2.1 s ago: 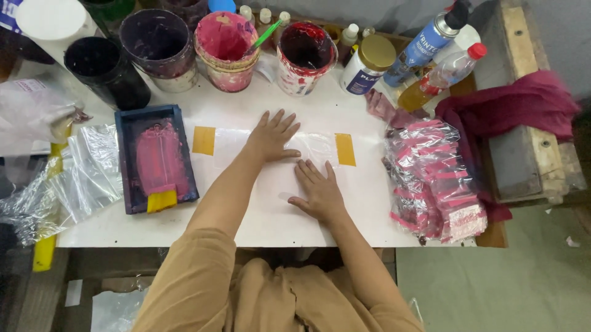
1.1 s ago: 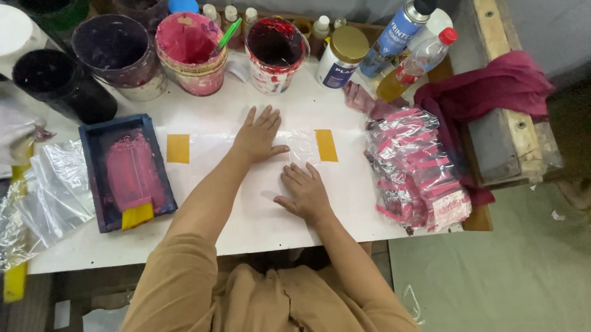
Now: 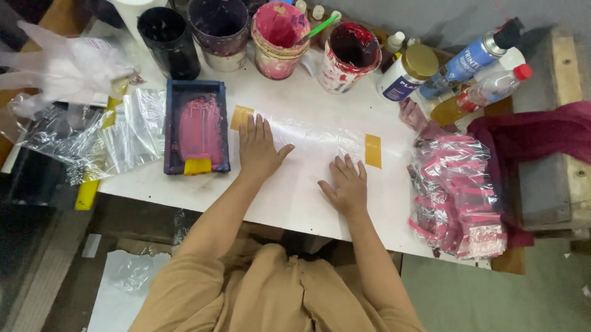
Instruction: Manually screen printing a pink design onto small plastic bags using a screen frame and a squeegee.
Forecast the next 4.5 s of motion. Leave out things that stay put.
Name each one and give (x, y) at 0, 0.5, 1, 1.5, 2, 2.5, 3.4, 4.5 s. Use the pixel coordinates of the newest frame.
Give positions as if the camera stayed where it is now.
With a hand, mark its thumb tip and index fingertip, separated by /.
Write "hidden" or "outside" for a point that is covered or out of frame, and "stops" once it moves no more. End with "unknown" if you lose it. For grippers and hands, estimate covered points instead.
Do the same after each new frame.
blue screen printing frame: (197, 126) (197, 126) (211, 129) (320, 140) (334, 142) (331, 142) (300, 140) (268, 108)
yellow squeegee: (198, 165) (198, 165) (219, 170) (309, 189) (321, 187) (318, 185) (291, 182) (267, 151)
left hand: (293, 144)/(265, 122) (155, 153)/(154, 149) (192, 173)/(183, 159) (286, 182)/(284, 158) (302, 189)/(302, 156) (295, 186)/(298, 154) (268, 181)/(269, 154) (243, 152)/(240, 129)
right hand: (319, 181)/(331, 165) (256, 166)/(256, 151) (241, 169)/(241, 147) (333, 190)/(343, 171) (343, 193)/(352, 175) (342, 192)/(350, 174) (336, 74)/(357, 53) (333, 22)/(337, 15)

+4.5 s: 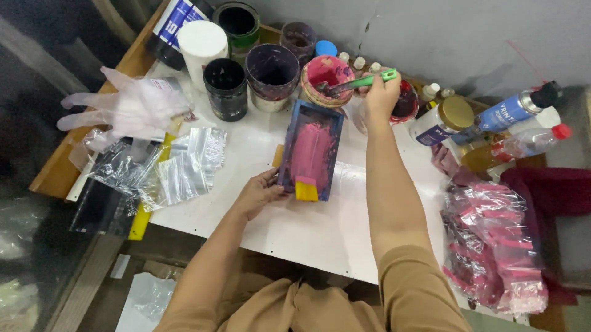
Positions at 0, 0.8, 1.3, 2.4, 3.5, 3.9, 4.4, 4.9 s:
green ink spatula: (362, 82) (391, 95) (374, 142) (346, 162) (329, 175) (367, 153) stops
right hand: (377, 75)/(381, 69) (434, 108)/(439, 105) (407, 150)/(414, 147) (359, 179)/(359, 183) (333, 203)/(332, 201) (396, 165)/(408, 163) (394, 164)/(403, 162) (397, 168)/(404, 168)

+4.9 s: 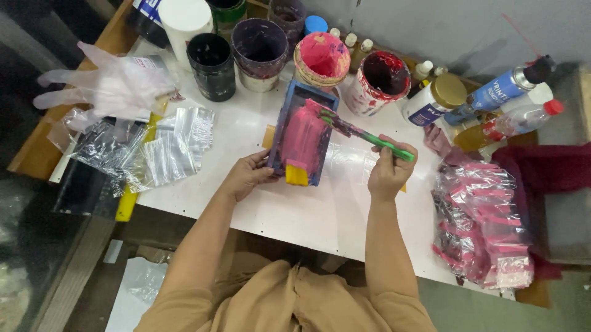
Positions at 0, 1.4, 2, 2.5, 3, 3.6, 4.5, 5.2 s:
blue screen printing frame: (303, 133) (304, 132) (304, 132) (304, 132) (304, 132) (304, 132) (305, 134) (345, 164)
yellow squeegee: (296, 173) (296, 173) (296, 173) (296, 173) (296, 173) (296, 174) (297, 176) (329, 206)
green ink spatula: (361, 134) (362, 137) (333, 151) (338, 149) (328, 151) (325, 152) (353, 62) (323, 56)
left hand: (274, 173)/(274, 150) (274, 172)/(274, 149) (273, 172)/(273, 149) (274, 172)/(274, 149) (273, 172)/(273, 149) (274, 173)/(274, 150) (274, 175)/(273, 151) (307, 199)/(309, 176)
right hand: (389, 146)/(396, 146) (385, 147)/(393, 148) (343, 172)/(341, 178) (346, 172)/(344, 178) (336, 174)/(334, 179) (332, 175)/(331, 180) (367, 65)/(372, 57) (371, 189)/(368, 182)

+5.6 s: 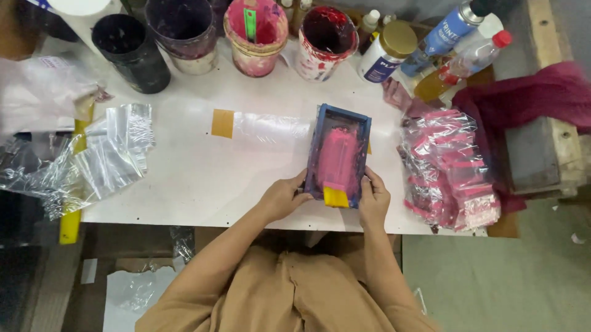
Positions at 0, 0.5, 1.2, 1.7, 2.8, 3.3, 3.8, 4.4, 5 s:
blue screen printing frame: (338, 156) (354, 147) (356, 141) (352, 138) (348, 138) stops
yellow squeegee: (335, 196) (343, 192) (352, 186) (355, 179) stops
left hand: (314, 198)/(308, 170) (317, 194)/(316, 168) (323, 190)/(322, 165) (329, 186)/(324, 163) (328, 184)/(323, 162) (328, 182)/(323, 161) (329, 182)/(323, 161) (328, 181)/(322, 161) (326, 167)/(313, 142)
right hand: (364, 179)/(364, 168) (369, 180)/(375, 166) (376, 172)/(381, 159) (376, 164)/(380, 155) (376, 163)/(375, 160) stops

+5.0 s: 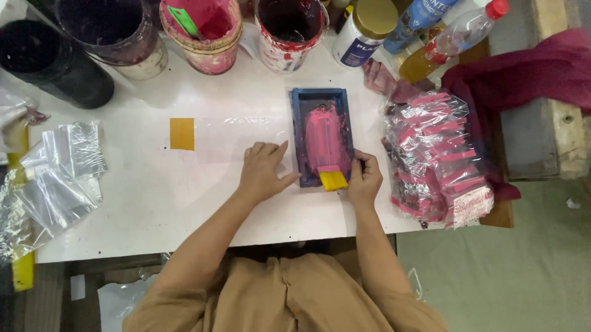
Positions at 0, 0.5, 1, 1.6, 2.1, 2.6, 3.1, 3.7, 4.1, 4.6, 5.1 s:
yellow squeegee: (332, 179) (332, 179) (332, 179) (330, 178) (331, 113) (326, 121) (326, 120) (327, 154) (332, 164) (335, 116) (333, 122)
left hand: (300, 174)/(285, 145) (308, 178)/(302, 120) stops
right hand: (358, 161)/(355, 157) (355, 160)/(354, 157) (354, 161)/(353, 158) (337, 188)/(334, 178) (342, 115)/(339, 111) (342, 121)/(336, 117) (336, 122)/(329, 118) (342, 155)/(338, 161) (346, 165)/(341, 164) (338, 122)/(340, 109) (335, 128)/(337, 109)

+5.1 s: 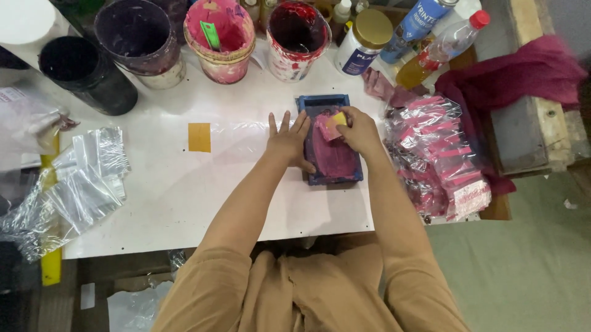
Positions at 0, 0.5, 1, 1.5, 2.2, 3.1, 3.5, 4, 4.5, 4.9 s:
yellow squeegee: (336, 122) (325, 137) (327, 149) (334, 125) (330, 114) (324, 122) (324, 136) (337, 138) (326, 113) (326, 143)
right hand: (338, 127)/(339, 110) (330, 143)/(327, 141) (337, 156)/(330, 155) (343, 124)/(336, 120) (336, 116)/(324, 110) (330, 120)/(328, 124) (330, 135)/(326, 138) (345, 141)/(338, 135) (332, 112)/(325, 110) (333, 144)/(328, 145)

